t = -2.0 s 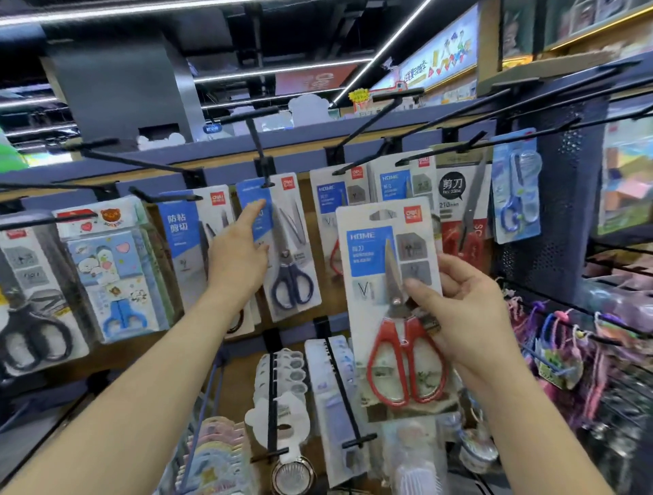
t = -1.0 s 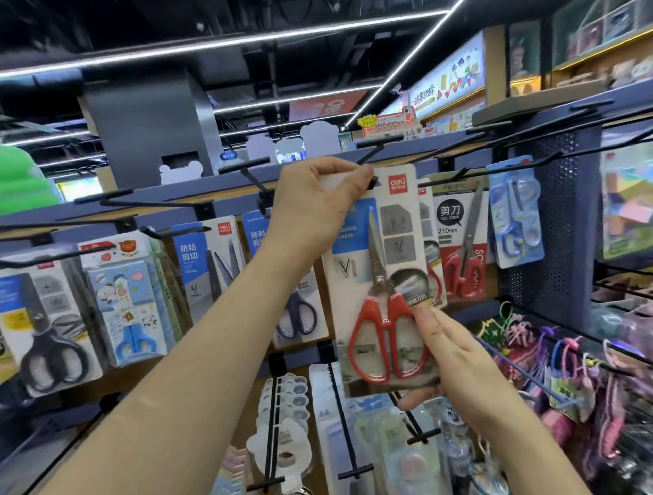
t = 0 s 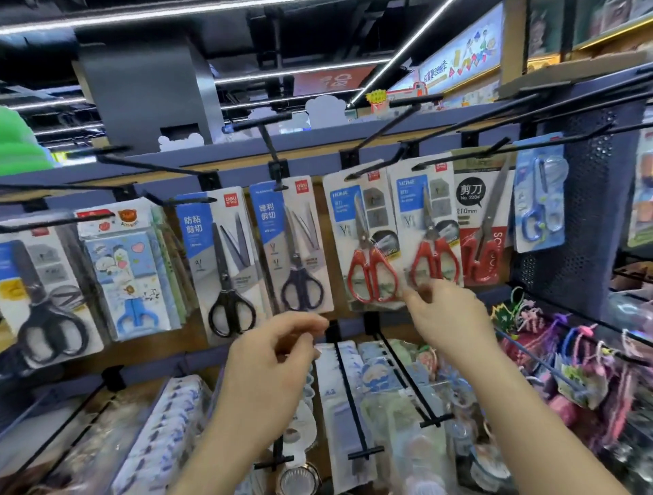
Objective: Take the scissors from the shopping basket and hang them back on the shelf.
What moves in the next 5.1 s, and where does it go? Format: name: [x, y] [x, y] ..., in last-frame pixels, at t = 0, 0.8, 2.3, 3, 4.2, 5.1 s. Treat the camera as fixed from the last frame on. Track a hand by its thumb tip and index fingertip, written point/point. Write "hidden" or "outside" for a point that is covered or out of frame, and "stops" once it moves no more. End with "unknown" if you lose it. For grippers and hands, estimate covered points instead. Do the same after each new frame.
red-handled scissors on white card: [367, 243] outside outside hidden hidden hidden
left hand: [306, 331]/[331, 326] outside outside outside outside outside

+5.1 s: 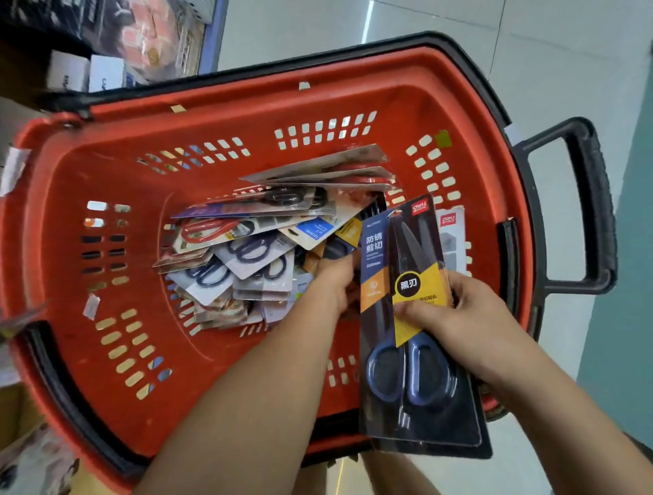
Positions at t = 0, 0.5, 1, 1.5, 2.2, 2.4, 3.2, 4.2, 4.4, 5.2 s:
blue scissors in black and yellow pack: [416, 322] [484, 343] [491, 449] hidden hidden hidden hidden hidden hidden hidden
blue scissors in black and yellow pack: [335, 248] [304, 283] [179, 386] hidden hidden hidden hidden hidden hidden hidden
red-handled scissors on white card: [454, 245] [525, 224] [553, 223] hidden hidden hidden hidden hidden hidden hidden
left hand: [378, 249]/[367, 264] [277, 306]/[294, 289] [157, 475]/[145, 412] unknown
right hand: [396, 303]/[396, 293] [452, 322]/[447, 312] [446, 391]/[435, 365] unknown

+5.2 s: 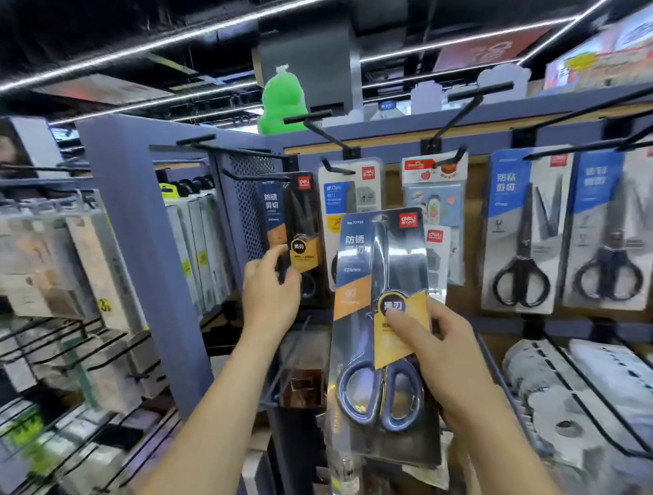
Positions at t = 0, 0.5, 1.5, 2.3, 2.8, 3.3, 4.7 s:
blue scissors in black and yellow pack: hidden [383, 469] [346, 446] [400, 413] [424, 349] [407, 333] [268, 287]
blue scissors in black and yellow pack: [384, 332] [314, 302] [261, 274] [294, 234] stops
red-handled scissors on white card: [439, 263] [394, 284] [343, 283] [385, 292] [360, 313] [318, 347] [337, 337]
left hand: [293, 264]/[289, 242] [285, 272]/[298, 261] [303, 308]/[253, 251] [306, 276]/[302, 260] [332, 293]/[332, 283] [296, 324]/[325, 304] [255, 291]/[254, 280]
right hand: [385, 309]/[395, 334] [366, 326]/[353, 313] [311, 306]/[310, 320] [387, 308]/[466, 230] [415, 294]/[398, 283] [429, 304]/[415, 299] [306, 304]/[300, 316]

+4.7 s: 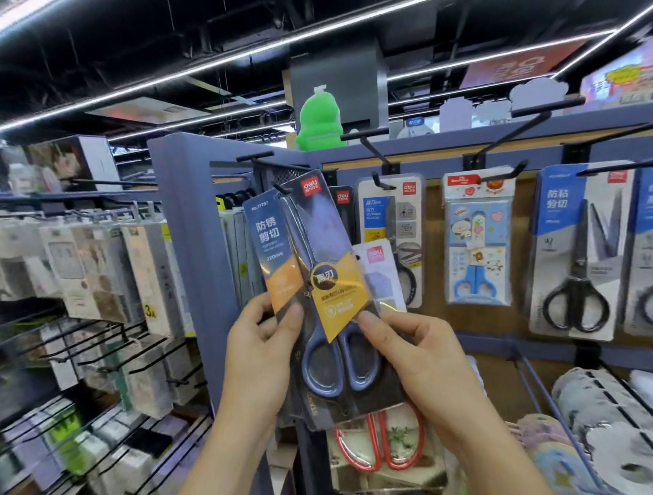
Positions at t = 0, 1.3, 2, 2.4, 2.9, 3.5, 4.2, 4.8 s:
blue scissors in black and yellow pack: [321, 298] [361, 268] stops
red-handled scissors on white card: [386, 352] [481, 344] outside outside outside outside outside outside
left hand: [300, 302]/[298, 290] [420, 239]/[423, 234] outside outside outside outside outside outside
right hand: [357, 317]/[346, 329] [512, 334]/[487, 319] outside outside outside outside outside outside

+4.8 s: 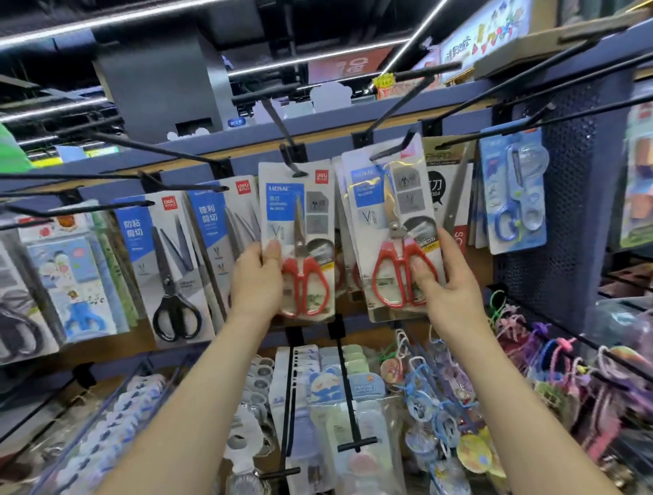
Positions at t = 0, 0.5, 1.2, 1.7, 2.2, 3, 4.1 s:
red-handled scissors on white card: hidden hidden [331, 279] [347, 265] [288, 215] [307, 247] [339, 248]
red-handled scissors on white card: [299, 243] [297, 243] [271, 266] [251, 246] [388, 271] [393, 240] [403, 165]
red-handled scissors on white card: [395, 227] [409, 234] [400, 223] [400, 223] hidden hidden hidden
left hand: [271, 238]/[281, 259] [268, 241]/[278, 235] [237, 253]/[252, 245] [206, 252]/[228, 270] [342, 247]/[362, 233] [289, 255]/[279, 245] [320, 179]/[296, 156]
right hand: [413, 257]/[425, 223] [442, 252]/[444, 229] [421, 267]/[440, 228] [363, 270]/[346, 286] [396, 240]/[371, 264] [414, 215]/[409, 243] [370, 202]/[346, 192]

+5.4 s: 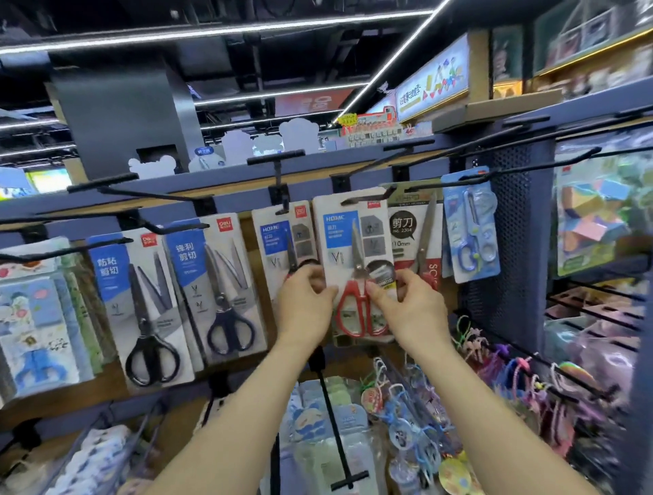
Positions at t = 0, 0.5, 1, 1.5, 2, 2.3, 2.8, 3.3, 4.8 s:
left hand: [335, 284]/[330, 269] [403, 356]/[413, 351] outside outside outside outside outside outside outside
right hand: [368, 278]/[384, 276] [484, 388]/[476, 389] outside outside outside outside outside outside outside

